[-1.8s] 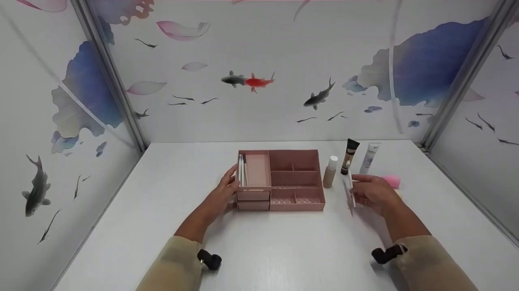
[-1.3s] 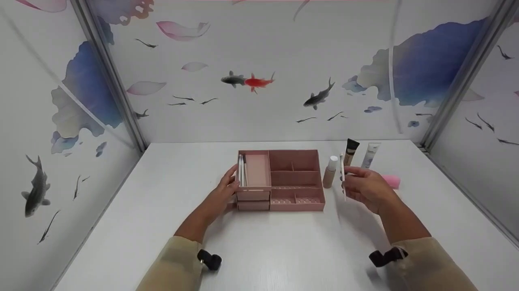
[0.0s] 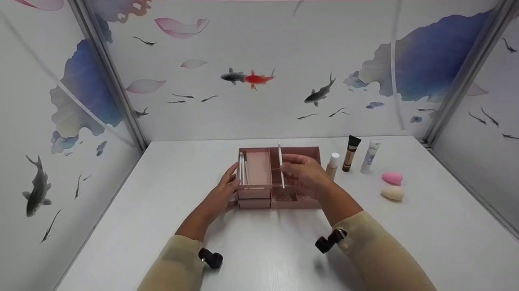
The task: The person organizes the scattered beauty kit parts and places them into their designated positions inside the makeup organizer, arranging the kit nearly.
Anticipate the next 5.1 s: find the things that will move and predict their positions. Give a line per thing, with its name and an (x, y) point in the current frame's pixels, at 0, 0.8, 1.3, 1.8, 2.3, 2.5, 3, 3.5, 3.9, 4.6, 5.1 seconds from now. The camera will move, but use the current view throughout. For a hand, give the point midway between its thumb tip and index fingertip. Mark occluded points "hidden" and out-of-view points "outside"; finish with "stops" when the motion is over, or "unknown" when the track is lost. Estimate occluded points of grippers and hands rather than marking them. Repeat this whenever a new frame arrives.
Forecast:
white makeup brush: (281, 166) (264, 159) (259, 168) stops
right hand: (285, 162) (268, 155) (267, 154) (275, 155) (300, 160) (311, 162) (340, 164) (363, 166) (385, 172) (403, 180) (400, 186)

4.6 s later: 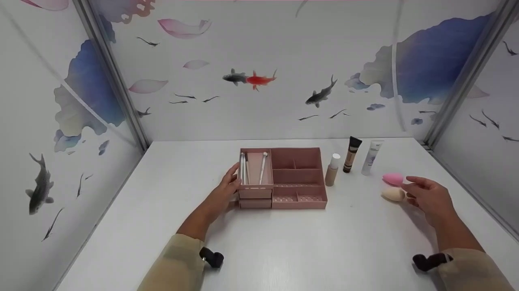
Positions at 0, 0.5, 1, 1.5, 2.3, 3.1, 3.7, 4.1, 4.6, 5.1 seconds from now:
beige makeup sponge: (392, 194) (392, 194) (391, 193) (381, 185) (342, 180) (303, 177) (287, 182) (287, 188) (285, 194) (285, 195)
right hand: (403, 182) (401, 188) (397, 190) (385, 183) (348, 179) (310, 177) (295, 180) (295, 186) (292, 192) (292, 195)

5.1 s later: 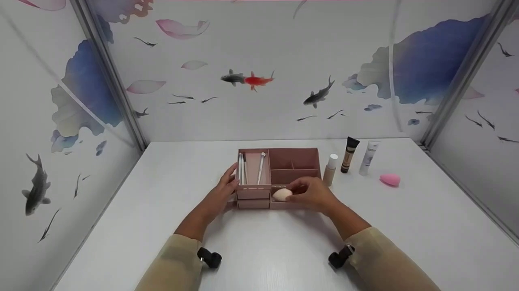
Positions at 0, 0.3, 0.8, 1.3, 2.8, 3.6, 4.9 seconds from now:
right hand: (290, 195) (290, 197) (290, 196) (297, 184) (368, 159) (398, 170) (397, 173)

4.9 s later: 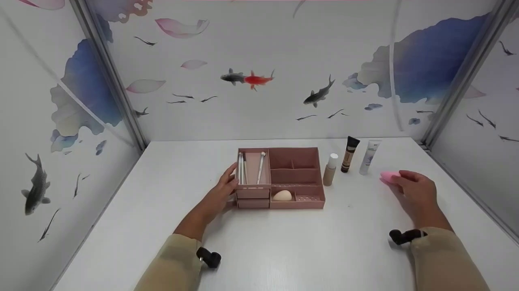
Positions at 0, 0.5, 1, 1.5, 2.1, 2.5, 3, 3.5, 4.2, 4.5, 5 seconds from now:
pink makeup sponge: (390, 178) (389, 175) (380, 168) (365, 160) (341, 161) (326, 168) (318, 176) (313, 185) (310, 194) stops
right hand: (397, 173) (396, 171) (385, 166) (371, 158) (348, 159) (332, 167) (325, 177) (320, 185) (317, 195) stops

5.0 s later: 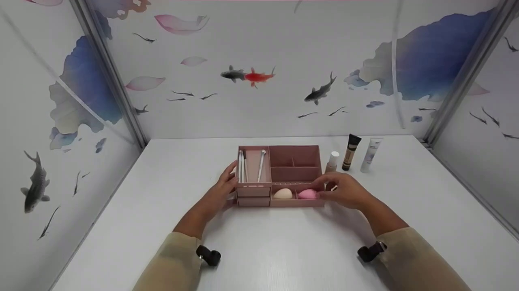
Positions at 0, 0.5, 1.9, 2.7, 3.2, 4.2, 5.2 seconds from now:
white cosmetic tube: (370, 155) (370, 155) (370, 155) (370, 155) (370, 155) (369, 158) (356, 167)
right hand: (318, 192) (322, 185) (357, 167) (376, 158) (384, 142) (380, 143) (370, 149)

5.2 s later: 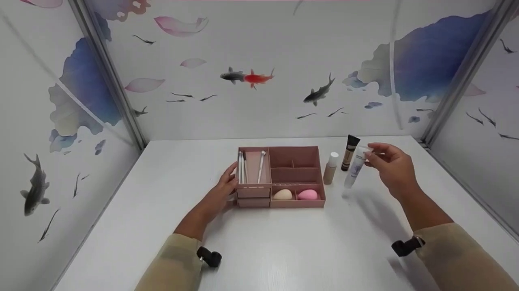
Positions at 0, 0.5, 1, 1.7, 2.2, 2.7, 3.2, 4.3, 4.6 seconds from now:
white cosmetic tube: (356, 167) (341, 163) (320, 156) (291, 149) (278, 154) stops
right hand: (368, 150) (353, 146) (332, 139) (302, 135) (285, 144) (281, 144) (285, 143) (313, 149) (319, 147)

